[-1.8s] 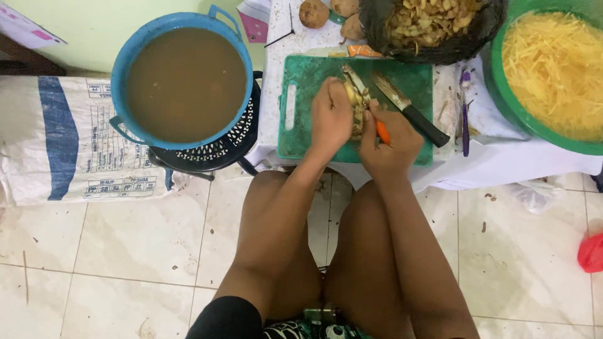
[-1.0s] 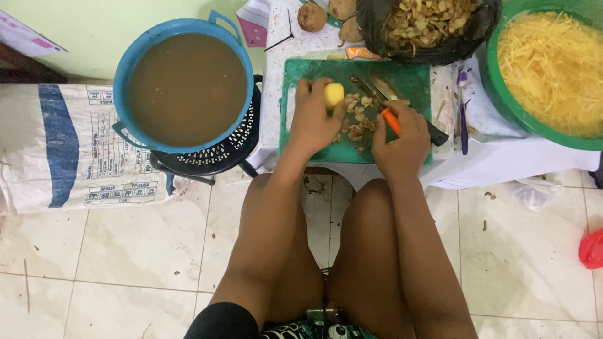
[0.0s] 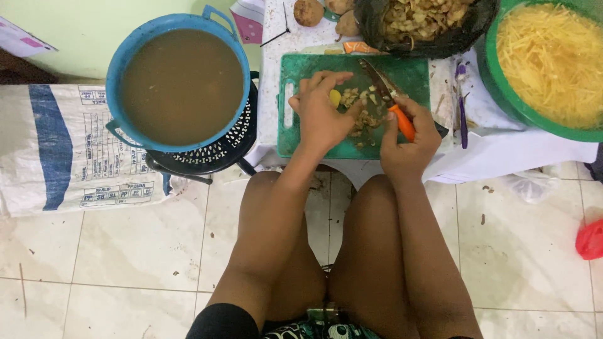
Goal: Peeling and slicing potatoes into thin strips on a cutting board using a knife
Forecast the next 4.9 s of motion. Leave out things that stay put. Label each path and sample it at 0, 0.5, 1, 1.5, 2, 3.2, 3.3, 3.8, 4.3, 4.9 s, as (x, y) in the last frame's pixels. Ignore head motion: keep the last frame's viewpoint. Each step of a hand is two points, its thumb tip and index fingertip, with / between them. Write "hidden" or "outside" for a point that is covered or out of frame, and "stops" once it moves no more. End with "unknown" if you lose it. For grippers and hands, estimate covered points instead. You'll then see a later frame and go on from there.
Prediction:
orange-handled peeler: (391, 105) (391, 105) (389, 102) (392, 95) (400, 101) (404, 111) (398, 112) (408, 102) (394, 141) (412, 122)
left hand: (365, 102)/(351, 77) (365, 92)/(368, 94) (372, 104)/(372, 99) (369, 94)/(374, 99) (357, 101)/(363, 98) (344, 75)/(337, 60) (345, 75)/(341, 61) (350, 76)/(373, 76) (292, 63)/(361, 42) (357, 81)/(358, 82)
right hand: (393, 112)/(395, 101) (392, 111)/(394, 100) (393, 105)/(388, 104) (403, 103)/(390, 103) (401, 107)/(400, 100) (402, 126)/(413, 113) (395, 128)/(406, 114) (406, 111)/(415, 103) (390, 154)/(399, 143) (410, 135)/(418, 126)

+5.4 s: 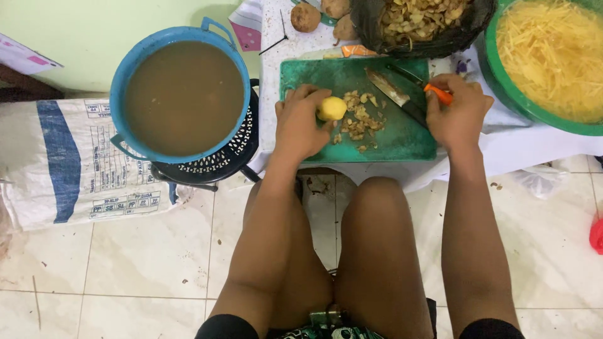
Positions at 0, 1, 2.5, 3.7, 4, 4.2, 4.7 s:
peeled yellow potato: (332, 108) (304, 77) (303, 93) (305, 104) (308, 103) (309, 101) (313, 106)
black-handled knife: (405, 103) (392, 106) (400, 143) (419, 130) (407, 139) (381, 144) (361, 143)
left hand: (330, 124)/(329, 94) (310, 87)/(297, 68) (310, 98)/(297, 84) (314, 103)/(296, 105) (319, 103)/(297, 98) (321, 103)/(297, 91) (311, 91)/(298, 80)
right hand: (432, 97)/(433, 84) (418, 120)/(411, 107) (423, 152)/(424, 144) (428, 151)/(429, 135) (414, 152)/(416, 135) (393, 155)/(389, 138) (370, 163)/(376, 137)

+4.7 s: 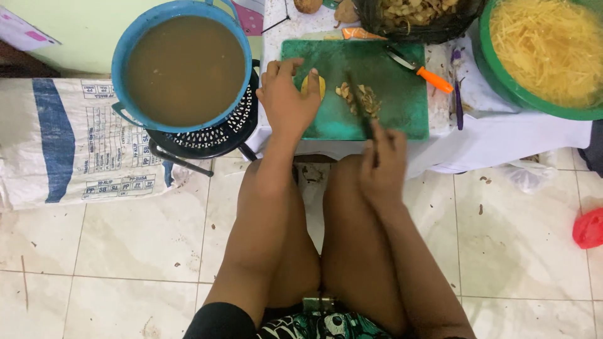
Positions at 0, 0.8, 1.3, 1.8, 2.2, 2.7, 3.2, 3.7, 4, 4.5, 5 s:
black-handled knife: (363, 115) (403, 121) (380, 120) (381, 112) (429, 42) outside outside (484, 9) (455, 12) outside (487, 8)
pile of potato peels: (359, 99) (369, 100) (370, 97) (378, 89) outside hidden hidden hidden hidden hidden hidden
left hand: (314, 74)/(301, 63) (350, 100)/(364, 76) (362, 105)/(372, 94) (367, 100)/(377, 88) (421, 17)/(423, 5) outside (429, 10)/outside (422, 13)/outside (421, 14)/(422, 0) (404, 8)/outside (392, 0)/outside
right hand: (369, 146)/(374, 121) (409, 148)/(415, 126) (383, 145)/(386, 125) (388, 135)/(388, 115) (425, 70)/(437, 43) (449, 18)/outside (454, 22)/(456, 0) (491, 44)/(498, 23) (467, 41)/(468, 18) (485, 31)/(484, 6) (497, 38)/(504, 17)

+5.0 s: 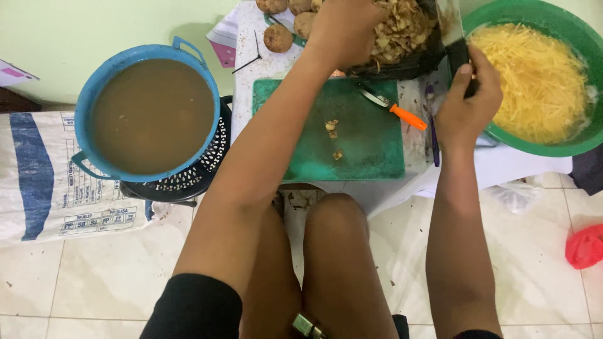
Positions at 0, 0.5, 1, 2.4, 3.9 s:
black-handled knife: (454, 40) (376, 127) (369, 133) (361, 170) (367, 165)
small bunch of peel scraps: (333, 131) (333, 131) (333, 131) (334, 146) (345, 136)
left hand: (361, 28)/(366, 25) (316, 143)/(319, 123) (323, 161)/(320, 141) (332, 153)/(338, 150) (318, 135)/(316, 128)
right hand: (466, 70)/(471, 49) (393, 141)/(392, 131) (392, 135)/(386, 128) (378, 185)/(373, 174) (384, 186)/(382, 174)

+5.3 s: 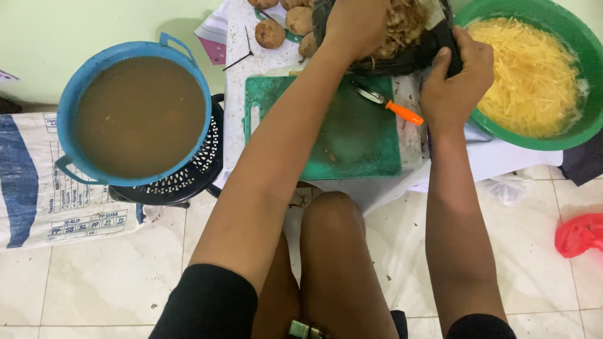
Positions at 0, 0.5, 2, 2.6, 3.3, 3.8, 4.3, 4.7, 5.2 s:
peeled yellow potato: (280, 123) (280, 123) (280, 123) (280, 123) (280, 123) (280, 123) (280, 123) (276, 131) (302, 119)
black-handled knife: (441, 26) (425, 63) (365, 169) (386, 143) (434, 53) (416, 45) (416, 67) (397, 143) (349, 141)
left hand: (406, 11)/(393, 1) (361, 12)/(359, 15) (324, 158)/(322, 156) (339, 116)/(338, 104) (387, 12)/outside outside (322, 24)/outside (274, 149)/(291, 114) (287, 101)/(307, 95)
right hand: (445, 56)/(454, 29) (435, 98)/(443, 76) (385, 186)/(379, 174) (405, 165)/(405, 152) (443, 86)/(451, 68) (421, 82)/(433, 62) (426, 98)/(429, 83) (404, 170)/(400, 158) (356, 158)/(354, 153)

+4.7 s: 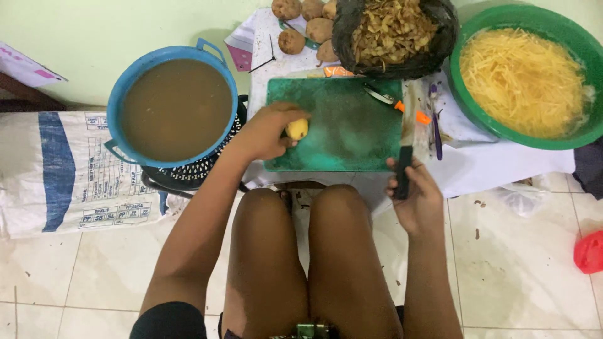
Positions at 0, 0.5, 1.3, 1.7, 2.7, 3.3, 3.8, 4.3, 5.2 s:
peeled yellow potato: (297, 128) (321, 117) (325, 120) (325, 120) (326, 120) (335, 124) (337, 129) (331, 131) (332, 132)
black-handled knife: (406, 143) (362, 137) (326, 144) (325, 144) (327, 143) (335, 141) (341, 146) (347, 141) (347, 142)
left hand: (293, 146)/(310, 115) (308, 102)/(326, 98) (303, 110)/(321, 109) (306, 107)/(323, 108) (300, 110)/(321, 110) (315, 113)/(331, 111) (320, 113)/(333, 115) stops
right hand: (412, 168)/(408, 157) (368, 152)/(366, 148) (334, 160)/(332, 149) (333, 162)/(330, 151) (335, 161)/(333, 148) (343, 159)/(343, 144) (349, 162)/(344, 141) (360, 157)/(350, 140) (360, 154)/(346, 141)

